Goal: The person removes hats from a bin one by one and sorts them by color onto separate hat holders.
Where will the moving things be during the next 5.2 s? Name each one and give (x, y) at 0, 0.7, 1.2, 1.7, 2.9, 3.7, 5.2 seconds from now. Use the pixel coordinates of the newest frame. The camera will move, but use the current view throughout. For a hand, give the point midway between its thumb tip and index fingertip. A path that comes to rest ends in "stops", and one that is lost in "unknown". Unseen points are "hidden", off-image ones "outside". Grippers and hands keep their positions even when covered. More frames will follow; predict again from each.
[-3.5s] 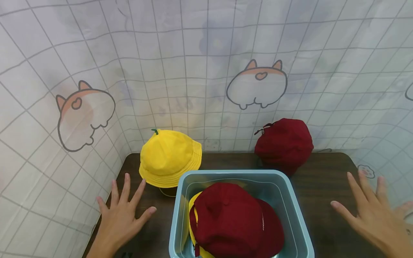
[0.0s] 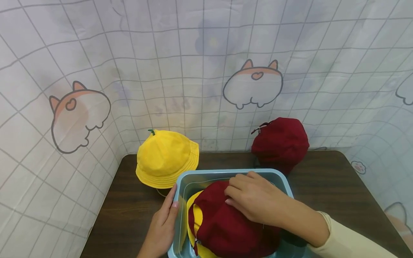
dark red baseball cap: (233, 220) (235, 216) (235, 212) (238, 203) (253, 183) (273, 162) (293, 123)
right hand: (226, 199) (232, 191) (236, 186) (243, 179) (263, 158) (287, 135) (314, 84)

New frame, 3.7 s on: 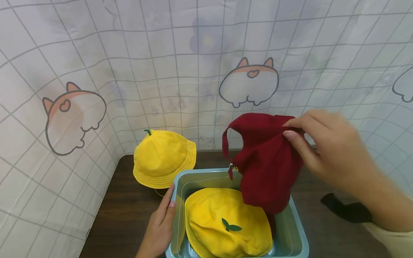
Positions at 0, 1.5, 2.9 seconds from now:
dark red baseball cap: (267, 159) (288, 120) (285, 119)
right hand: (282, 132) (308, 81) (293, 84)

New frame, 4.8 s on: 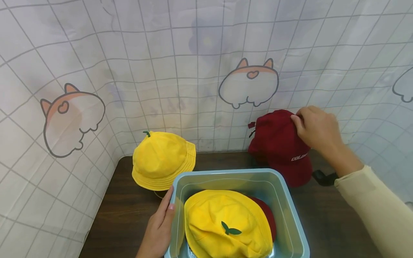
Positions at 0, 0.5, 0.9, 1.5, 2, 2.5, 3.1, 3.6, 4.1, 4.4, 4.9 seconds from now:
right hand: (292, 118) (290, 122) (288, 125) (288, 125) (283, 123) (266, 130) (236, 166) (223, 198) (216, 227) (217, 235) (218, 236)

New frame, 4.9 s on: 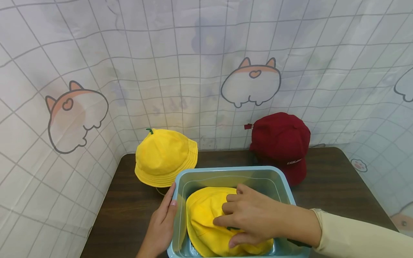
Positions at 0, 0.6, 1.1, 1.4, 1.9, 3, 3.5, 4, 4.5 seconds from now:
yellow bucket hat with green sprout: (227, 223) (228, 223) (229, 224) (231, 222) (232, 218) (226, 192) (220, 170) (206, 150) (193, 132)
right hand: (219, 233) (223, 224) (224, 216) (224, 208) (225, 197) (225, 166) (222, 140) (209, 118) (194, 98)

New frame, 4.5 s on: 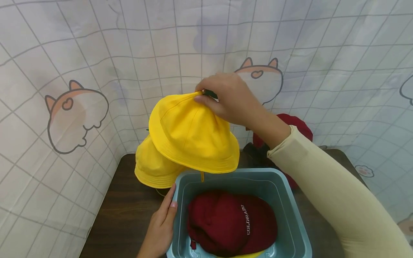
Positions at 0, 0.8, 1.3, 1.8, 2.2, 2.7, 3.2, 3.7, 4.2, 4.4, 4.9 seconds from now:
yellow bucket hat with green sprout: (194, 133) (170, 117) (159, 119) (155, 130) (154, 139) (160, 147) (163, 152) (165, 156) stops
left hand: (177, 189) (178, 190) (178, 190) (178, 190) (178, 189) (178, 189) (177, 189) (178, 189) (177, 189) (177, 188) (159, 182)
right hand: (196, 99) (170, 80) (157, 86) (150, 100) (147, 110) (150, 119) (153, 125) (154, 131) (154, 128) (158, 122) (185, 117)

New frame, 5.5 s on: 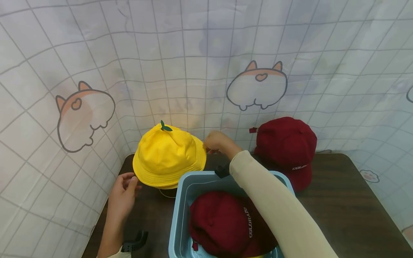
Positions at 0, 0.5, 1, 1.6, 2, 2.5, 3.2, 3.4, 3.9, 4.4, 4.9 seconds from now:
left hand: (138, 172) (139, 174) (142, 176) (143, 177) (143, 176) (143, 176) (157, 179) (165, 182) (177, 186) (181, 189) (181, 188)
right hand: (205, 147) (207, 148) (205, 152) (205, 165) (204, 164) (204, 165) (206, 156) (206, 158) (200, 183) (201, 218) (206, 224)

